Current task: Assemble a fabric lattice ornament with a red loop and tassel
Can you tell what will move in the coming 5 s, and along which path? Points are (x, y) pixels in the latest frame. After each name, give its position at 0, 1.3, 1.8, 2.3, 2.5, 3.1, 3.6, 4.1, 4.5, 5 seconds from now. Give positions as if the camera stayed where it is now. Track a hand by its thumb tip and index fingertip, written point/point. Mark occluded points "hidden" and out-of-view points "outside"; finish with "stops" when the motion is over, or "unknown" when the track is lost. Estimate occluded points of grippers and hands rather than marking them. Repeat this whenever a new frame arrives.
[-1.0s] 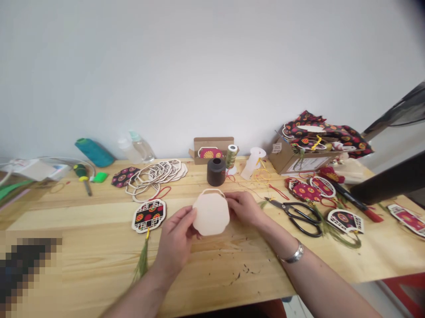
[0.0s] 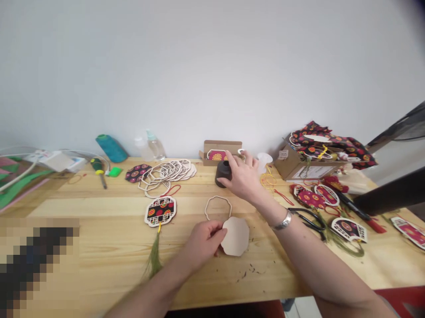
solid octagonal wooden backing plate: (235, 237) (237, 237) (239, 238) (239, 239) (239, 239) (239, 238) (242, 243) (243, 244) (243, 243) (243, 247)
black thread spool: (223, 174) (203, 166) stops
tangled red string: hidden (228, 199) (234, 197) (231, 133) (225, 162) (229, 178) (227, 179) (226, 178) (222, 173) (222, 174)
left hand: (230, 230)/(231, 238) (232, 231)/(232, 238) (232, 233)/(232, 239) (231, 233)/(232, 240) (231, 233)/(232, 241) (231, 233)/(232, 239) (233, 237)/(233, 246) stops
right hand: (222, 177)/(226, 153) (229, 183)/(227, 188) (242, 192)/(241, 196) (238, 128)/(233, 130) (229, 159)/(222, 158) (230, 158)/(236, 168) (238, 185)/(231, 180) (241, 190)/(231, 189) (236, 179)/(224, 174) (241, 205)/(228, 204)

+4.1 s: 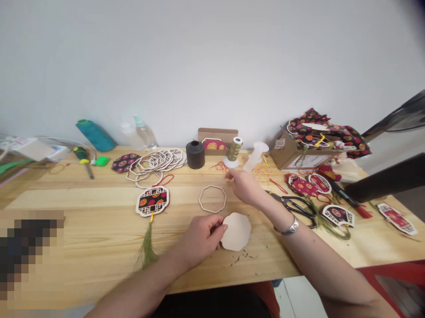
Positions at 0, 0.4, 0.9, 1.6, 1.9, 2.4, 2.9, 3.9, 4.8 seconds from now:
solid octagonal wooden backing plate: (236, 231) (236, 230) (236, 234) (228, 223) (228, 222) (228, 219) (229, 218) (237, 222) (237, 220)
small green tassel: hidden hidden hidden (266, 188) (289, 181) (284, 184) stops
left hand: (227, 226)/(226, 236) (226, 226)/(226, 236) (228, 225)/(224, 236) (221, 217)/(221, 223) (219, 216)/(220, 225) (218, 214)/(223, 214) (220, 212)/(222, 216) (210, 212)/(204, 194) (189, 214)/(181, 198)
right hand: (236, 180)/(225, 178) (231, 168)/(218, 163) (235, 194)/(221, 194) (274, 182)/(269, 183) (297, 178)/(290, 178) (244, 176)/(246, 185) (223, 199)/(223, 199) (236, 210)/(234, 211) (232, 196)/(236, 199)

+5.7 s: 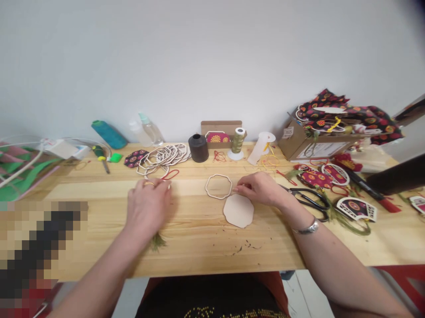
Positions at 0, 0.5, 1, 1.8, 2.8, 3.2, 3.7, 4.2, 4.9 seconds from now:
left hand: (170, 188)/(170, 184) (157, 176)/(158, 179) (159, 175)/(159, 180) (157, 175)/(154, 181) (158, 177)/(158, 179) (159, 177)/(158, 181) (158, 178)/(156, 183) unknown
right hand: (234, 188)/(239, 191) (235, 187)/(240, 191) (228, 194)/(227, 190) (228, 194)/(227, 191) (228, 194)/(228, 192) (228, 193)/(227, 191) (228, 198)/(225, 198) (228, 201)/(225, 200) (232, 189)/(225, 188)

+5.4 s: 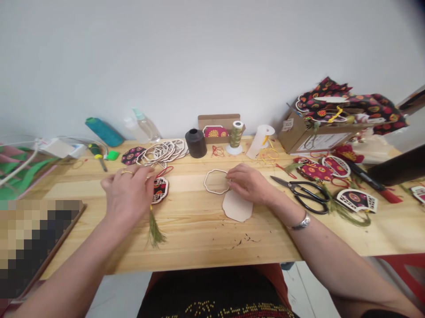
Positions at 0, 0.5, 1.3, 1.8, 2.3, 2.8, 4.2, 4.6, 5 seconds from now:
solid octagonal wooden backing plate: (238, 206) (238, 206) (238, 206) (240, 210) (235, 208) (226, 214) (197, 170) (191, 168) (210, 175)
left hand: (156, 175)/(156, 173) (220, 218)/(222, 221) (150, 214)/(147, 219) (238, 215)/(234, 193) (222, 202)/(233, 187) (221, 186)/(224, 175) (191, 164)/(199, 159) (176, 162)/(190, 156) (196, 165)/(213, 161)
right hand: (230, 182)/(225, 182) (238, 175)/(235, 178) (244, 211)/(245, 194) (241, 202)/(245, 199) (237, 206)/(244, 191) (235, 218)/(236, 199) (224, 182)/(228, 152) (219, 196)/(218, 169) (216, 192)/(223, 158)

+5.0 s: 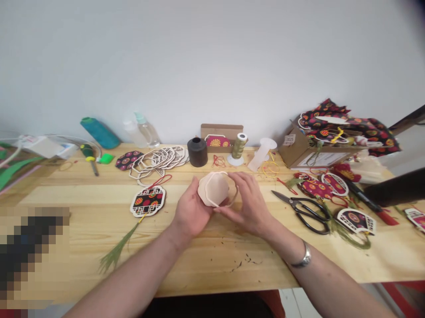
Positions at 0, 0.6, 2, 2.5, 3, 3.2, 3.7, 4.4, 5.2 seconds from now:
solid octagonal wooden backing plate: (213, 189) (209, 187) hidden (214, 189) (213, 187) (199, 175) (146, 176) (183, 190) (166, 189)
thin octagonal wooden frame: (221, 189) (231, 181) stops
black fabric with red and orange circles: (369, 132) (369, 132) (369, 118) outside hidden hidden (216, 206) (231, 224) hidden
right hand: (218, 207)/(229, 172) (224, 196)/(235, 167) (364, 116)/(374, 110) unknown

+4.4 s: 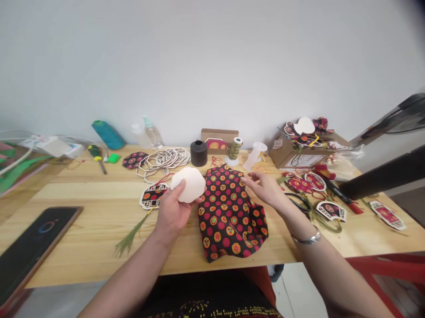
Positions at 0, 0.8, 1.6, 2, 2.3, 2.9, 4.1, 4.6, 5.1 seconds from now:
solid octagonal wooden backing plate: (188, 185) (173, 184) (181, 185) (188, 188) (191, 189) (205, 193) (210, 228) (233, 257) (219, 230)
black fabric with red and orange circles: (229, 215) hidden (247, 216) (239, 216) (246, 219) (247, 220) (238, 222) (235, 225) (238, 218)
left hand: (186, 180)/(188, 172) (170, 180)/(173, 170) (179, 181)/(183, 172) (185, 184)/(188, 177) (189, 185)/(192, 178) (204, 193)/(205, 181) (210, 228)/(206, 238) (226, 257)/(223, 270) (218, 230)/(214, 241)

